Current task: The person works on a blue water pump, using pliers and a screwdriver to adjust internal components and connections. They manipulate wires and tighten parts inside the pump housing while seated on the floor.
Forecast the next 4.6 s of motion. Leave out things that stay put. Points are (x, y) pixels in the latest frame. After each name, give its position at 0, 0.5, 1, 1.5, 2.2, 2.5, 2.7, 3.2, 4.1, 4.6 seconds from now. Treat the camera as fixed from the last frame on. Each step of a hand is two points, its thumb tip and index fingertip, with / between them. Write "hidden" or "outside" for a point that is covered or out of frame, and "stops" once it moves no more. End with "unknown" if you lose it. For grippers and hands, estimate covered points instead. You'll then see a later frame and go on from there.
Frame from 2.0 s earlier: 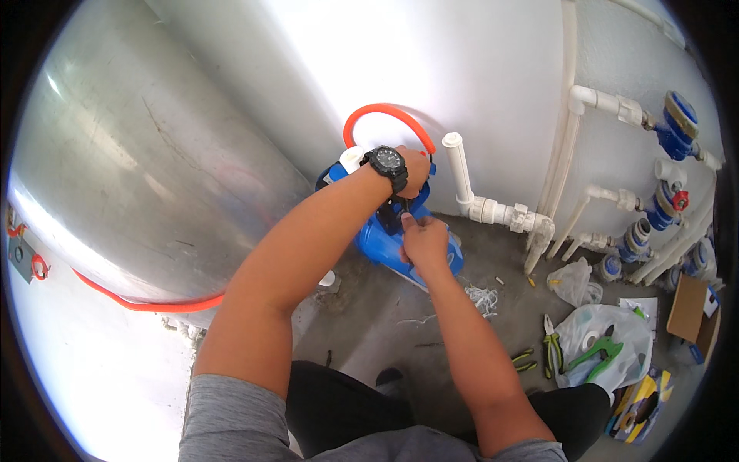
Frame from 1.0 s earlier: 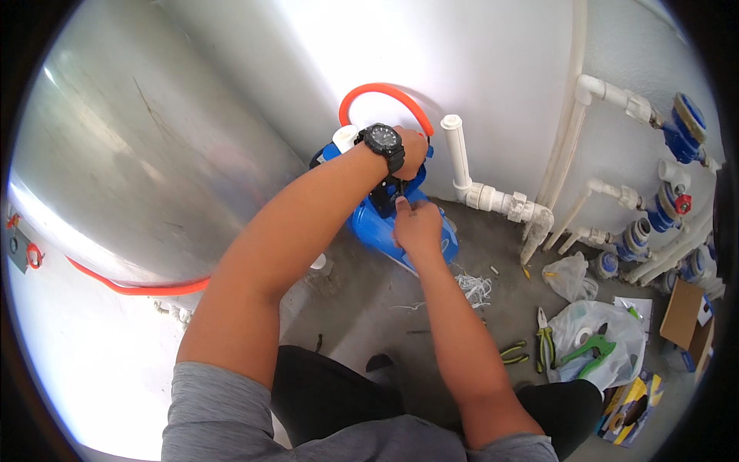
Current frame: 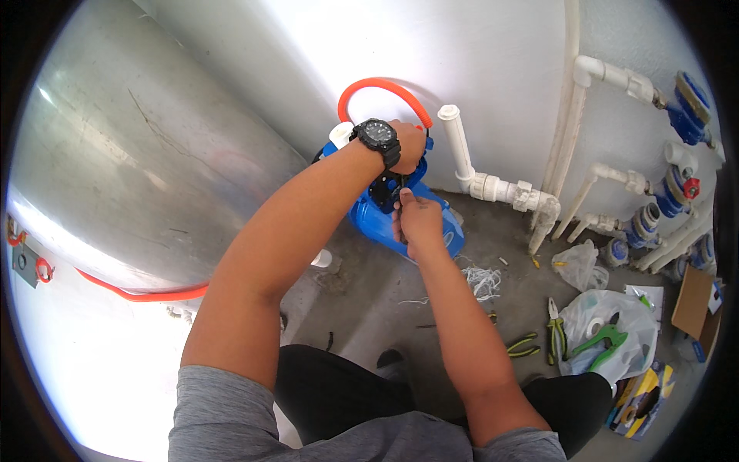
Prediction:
black and yellow screwdriver: (401, 210) (403, 212) (400, 211) (481, 206) (520, 202) (511, 220) (507, 234) (556, 242) (502, 308) (534, 338)
left hand: (404, 159)/(408, 161) (406, 161)/(405, 158) (401, 158)/(408, 161) (420, 208)/(426, 181) (460, 242)/(461, 230) (439, 263)/(433, 254) (399, 274)/(390, 272) (373, 261)/(372, 251) (383, 256)/(377, 238) (344, 270)/(333, 270)
right hand: (402, 188)/(397, 207) (405, 187)/(396, 206) (406, 187)/(396, 203) (478, 185)/(472, 204) (512, 194)/(508, 213) (502, 211)/(499, 230) (500, 227)/(497, 239) (551, 237)/(525, 247) (492, 306)/(495, 303) (537, 338)/(537, 336)

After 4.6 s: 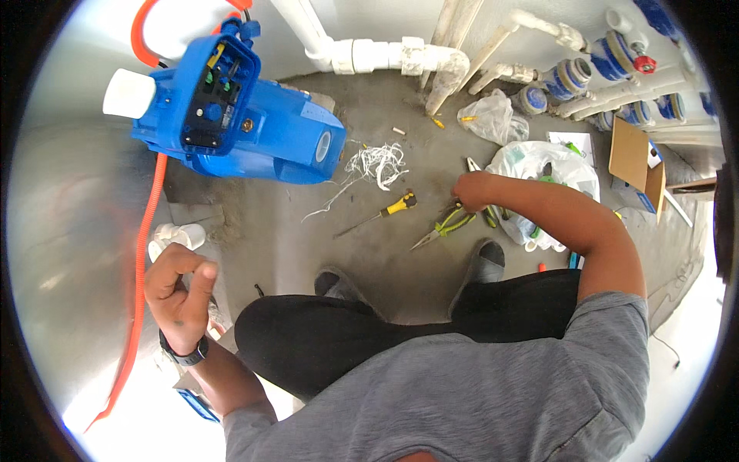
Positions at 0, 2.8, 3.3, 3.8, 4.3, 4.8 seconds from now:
blue plastic cover: (197, 405) (197, 405) (197, 399) (160, 396) (270, 203) (159, 391)
left hand: (215, 266)/(205, 271) (175, 428)/(167, 425) (210, 403)/(182, 400) (189, 417)/(138, 378) (314, 224)/(259, 156) (177, 401)/(144, 387)
right hand: (469, 206)/(468, 202) (434, 207)/(425, 192) (427, 220)/(405, 193) (374, 236)/(371, 213) (264, 42)/(283, 55) (312, 29)/(313, 42)

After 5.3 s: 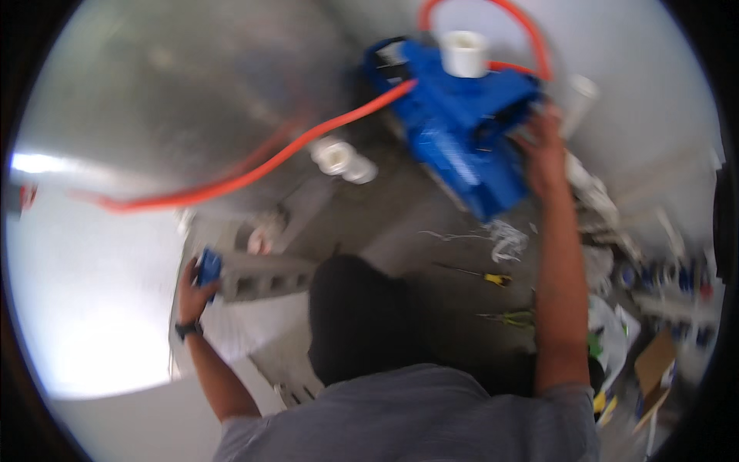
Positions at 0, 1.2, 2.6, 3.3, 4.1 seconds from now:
left hand: (216, 286)/(197, 258) (524, 58)/(503, 54) (526, 60)/(508, 48) (532, 63)/(510, 52) (527, 69)/(510, 57)
right hand: (554, 109)/(541, 103) (531, 85)/(530, 75) (513, 90)/(510, 88) (524, 92)/(517, 85) (511, 87)/(502, 88)

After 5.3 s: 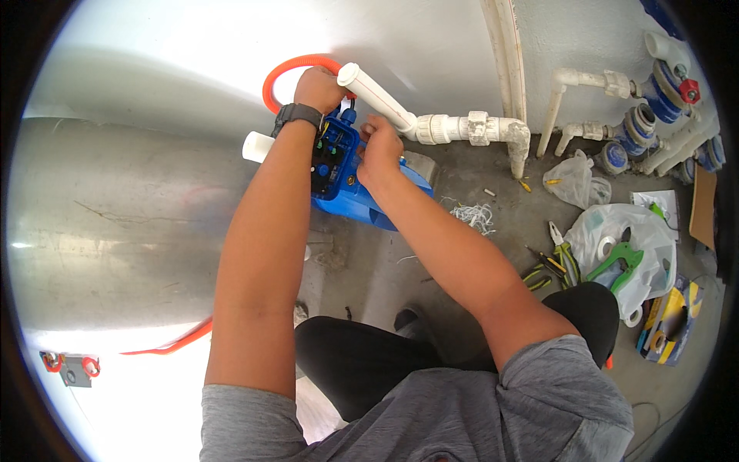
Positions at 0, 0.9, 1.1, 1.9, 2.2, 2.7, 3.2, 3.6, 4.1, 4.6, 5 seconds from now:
right hand: (371, 114)/(366, 120) (346, 114)/(342, 117) (351, 114)/(349, 117) (348, 114)/(343, 118) (347, 118)/(343, 121) (347, 116)/(343, 117) (349, 115)/(345, 117) (350, 112)/(341, 117) (347, 117)/(343, 121) (349, 116)/(343, 114) (351, 117)/(346, 115)

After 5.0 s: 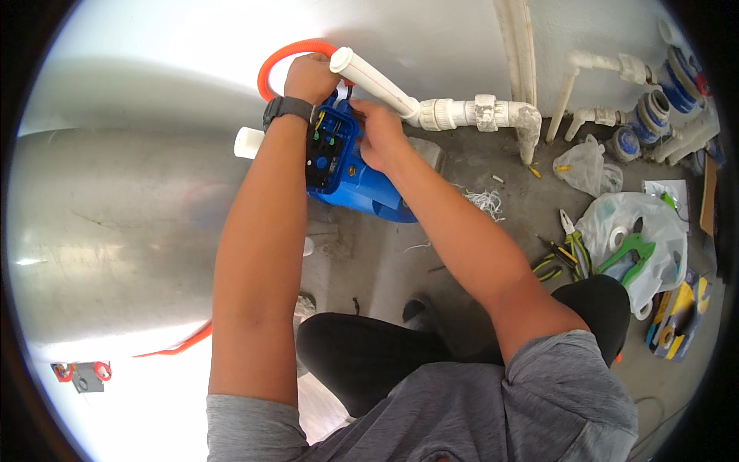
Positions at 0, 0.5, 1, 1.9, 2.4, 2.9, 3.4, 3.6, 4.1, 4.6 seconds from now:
long orange corrugated conduit: (200, 335) (200, 335) (200, 335) (200, 335) (200, 335) (194, 346) (204, 327) (206, 320) (221, 254) (220, 258)
left hand: (341, 67)/(333, 69) (336, 71)/(335, 68) (334, 71)/(334, 72) (332, 86)/(324, 88) (321, 82)/(327, 86) (322, 77)/(323, 74) (323, 71)/(326, 72) (325, 71)/(325, 74) (314, 63)/(314, 68) (318, 66)/(317, 63)
right hand: (349, 104)/(344, 102) (348, 104)/(341, 108) (335, 105)/(338, 115) (335, 111)/(340, 98) (333, 101)/(335, 83) (335, 98)/(332, 102) (324, 87)/(333, 107) (335, 88)/(336, 111) (343, 109)/(343, 105) (334, 86)/(334, 104)

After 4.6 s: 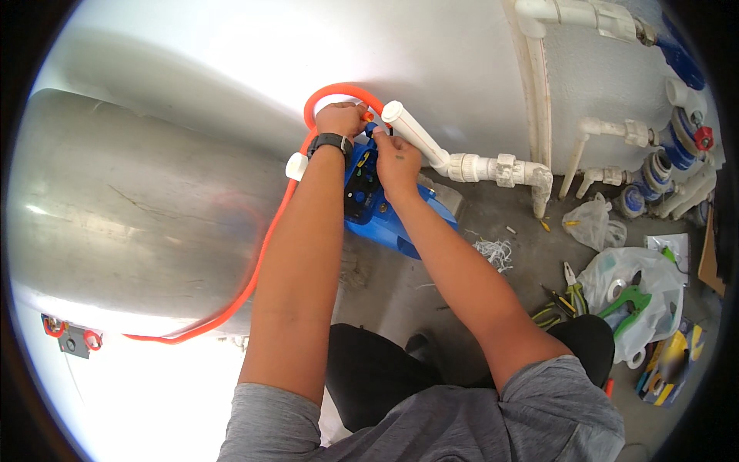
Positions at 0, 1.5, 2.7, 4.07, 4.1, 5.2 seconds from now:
right hand: (377, 129)/(375, 145) (378, 135)/(377, 137) (379, 139)/(377, 132) (374, 151)/(388, 122) (372, 152)/(386, 121) (365, 154)/(379, 123)

